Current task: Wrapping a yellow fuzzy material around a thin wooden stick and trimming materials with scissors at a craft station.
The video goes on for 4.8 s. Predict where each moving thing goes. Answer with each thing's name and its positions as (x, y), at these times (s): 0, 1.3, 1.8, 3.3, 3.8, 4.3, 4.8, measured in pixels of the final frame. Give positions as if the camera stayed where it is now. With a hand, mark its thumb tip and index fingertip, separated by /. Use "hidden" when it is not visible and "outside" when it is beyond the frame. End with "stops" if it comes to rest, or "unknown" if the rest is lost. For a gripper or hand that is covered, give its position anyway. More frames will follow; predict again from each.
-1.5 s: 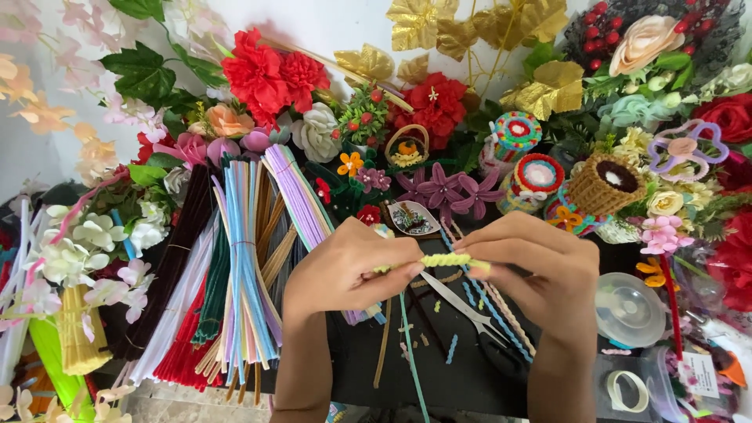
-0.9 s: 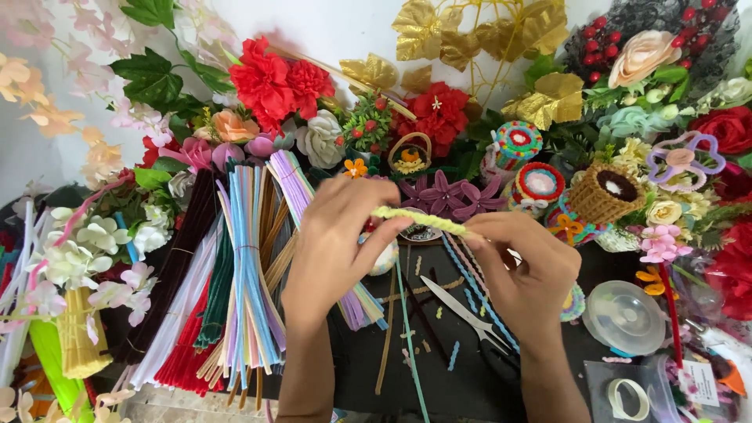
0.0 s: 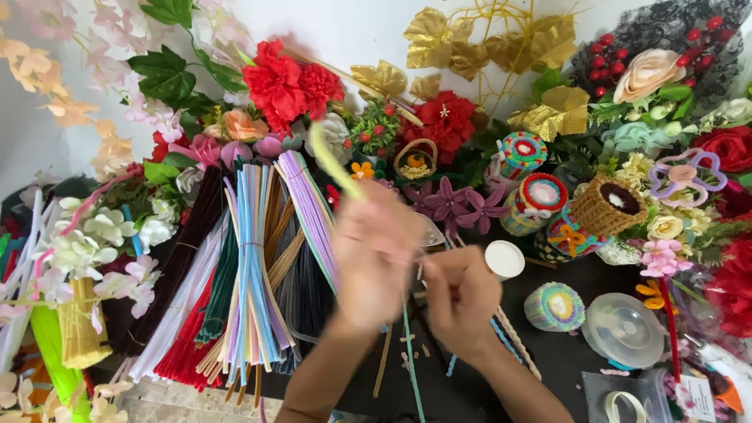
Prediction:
yellow coiled pipe cleaner: (335, 168) (352, 155) (387, 193) (354, 245) (424, 244) (462, 266) (521, 277)
left hand: (388, 216)/(382, 217) (411, 171)/(421, 157) (453, 209)/(459, 182) (313, 171)/(293, 174) (386, 163)/(397, 179) (422, 184)/(424, 188) (458, 210)/(455, 208)
right hand: (433, 266)/(435, 279) (422, 222)/(442, 204) (472, 233)/(473, 232) (421, 349)/(427, 359) (445, 319)/(427, 341) (473, 358)/(465, 380) (536, 346)/(536, 343)

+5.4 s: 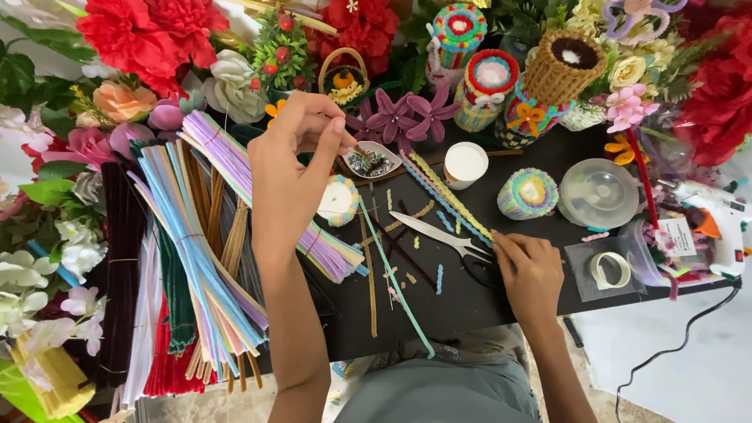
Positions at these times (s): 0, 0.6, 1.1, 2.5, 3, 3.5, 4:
yellow coiled pipe cleaner: (456, 206) (414, 193) stops
mint green pipe cleaner: (391, 278) (392, 277) (432, 233) (256, 188) (393, 271) (335, 195) (336, 191)
thin wire-like stick: hidden (305, 205) hidden hidden (334, 273) (436, 317) (447, 322)
left hand: (340, 118)/(345, 119) (315, 122)/(324, 120) (420, 198)/(423, 169) (203, 349)/(225, 346) (326, 304)/(335, 297) (324, 307)/(336, 341) (346, 312)/(352, 346)
right hand: (497, 243)/(497, 233) (398, 283)/(407, 274) (472, 268)/(471, 265) (241, 198)/(255, 198) (399, 289)/(406, 271) (386, 275)/(390, 274) (391, 276)/(392, 281)

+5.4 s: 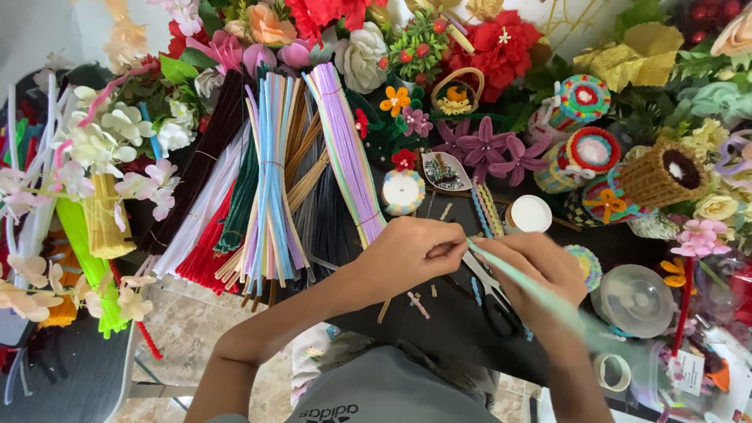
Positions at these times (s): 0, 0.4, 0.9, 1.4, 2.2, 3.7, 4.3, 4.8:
mint green pipe cleaner: (541, 294) (491, 199) (485, 246) (490, 266) (536, 186) (520, 192) (463, 236) (534, 329)
left hand: (460, 244)/(458, 253) (471, 263)/(459, 275) (468, 289)/(442, 299) (480, 262)/(476, 270) (460, 257)/(445, 273) (454, 287)/(443, 302) (449, 282)/(437, 300) (445, 268)/(441, 282)
right hand: (480, 253)/(476, 249) (488, 237)/(491, 239) (488, 290)/(485, 275) (498, 246)/(495, 242) (479, 246)/(490, 246) (480, 266)/(488, 264) (477, 271)/(475, 266) (478, 259)/(476, 251)

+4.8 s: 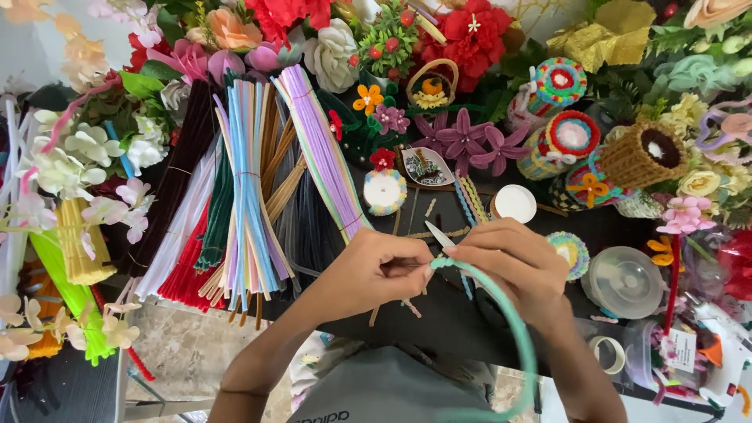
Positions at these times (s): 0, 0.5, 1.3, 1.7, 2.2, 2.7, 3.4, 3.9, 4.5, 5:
mint green pipe cleaner: (517, 329) (554, 161) (499, 268) (466, 177) (529, 171) (444, 226) (487, 163) (495, 128) (478, 296) (483, 194)
right hand: (457, 261)/(454, 254) (457, 244)/(457, 244) (462, 262)/(451, 253) (468, 239)/(480, 233) (465, 250)/(465, 249) (463, 263)/(447, 247) (463, 233)/(466, 234) (467, 223)/(467, 223) (460, 262)/(459, 250) (474, 225)/(482, 224)

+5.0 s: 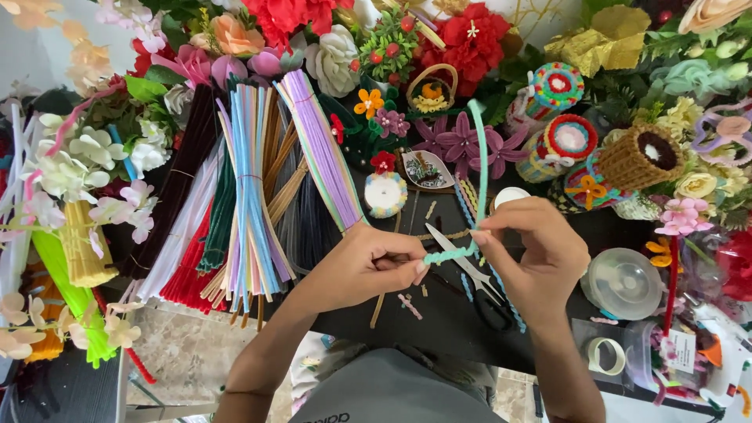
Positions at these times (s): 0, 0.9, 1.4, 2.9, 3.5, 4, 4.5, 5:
mint green pipe cleaner: (483, 194) (496, 253) (494, 182) (530, 299) (490, 331) (463, 278) (426, 239) (509, 187)
thin wire-like stick: hidden hidden hidden hidden (581, 274) (568, 268) (479, 281) hidden
left hand: (422, 267)/(419, 286) (417, 268)/(415, 290) (419, 265)/(414, 285) (419, 270)/(413, 294) (432, 288)/(426, 305) (444, 283)/(415, 323) (435, 282)/(430, 288) (437, 274)/(434, 292)
right hand: (475, 225)/(482, 224) (474, 247)/(456, 247) (475, 230)/(468, 231) (484, 255)/(474, 241) (459, 283)/(465, 280) (469, 268)/(472, 284) (468, 251)/(428, 270) (466, 272)/(467, 269)

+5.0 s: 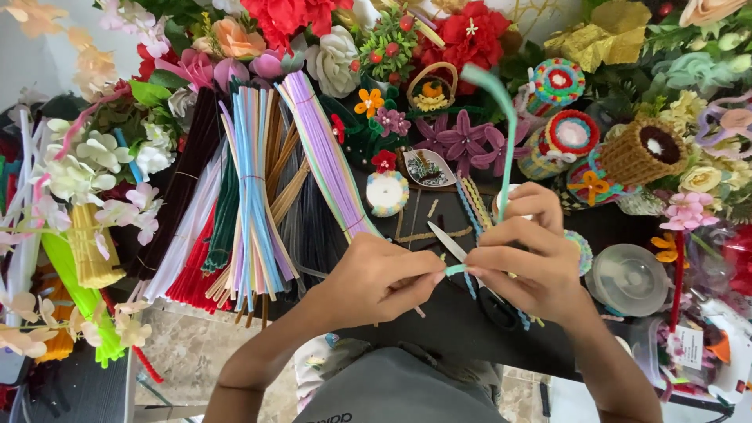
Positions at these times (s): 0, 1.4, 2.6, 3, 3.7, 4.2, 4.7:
mint green pipe cleaner: (506, 182) (456, 210) (489, 255) (501, 219) (442, 253) (503, 240) (444, 243)
left hand: (435, 269)/(434, 288) (444, 280)/(444, 292) (436, 237)/(440, 252) (436, 237)/(439, 253) (440, 252)/(436, 270) (433, 244)/(436, 264) (432, 243)/(438, 259)
right hand: (465, 268)/(466, 265) (465, 280)/(465, 262) (464, 234)/(456, 237) (454, 226)/(473, 232) (465, 234)/(451, 240) (465, 243)/(464, 239) (457, 235)/(455, 236)

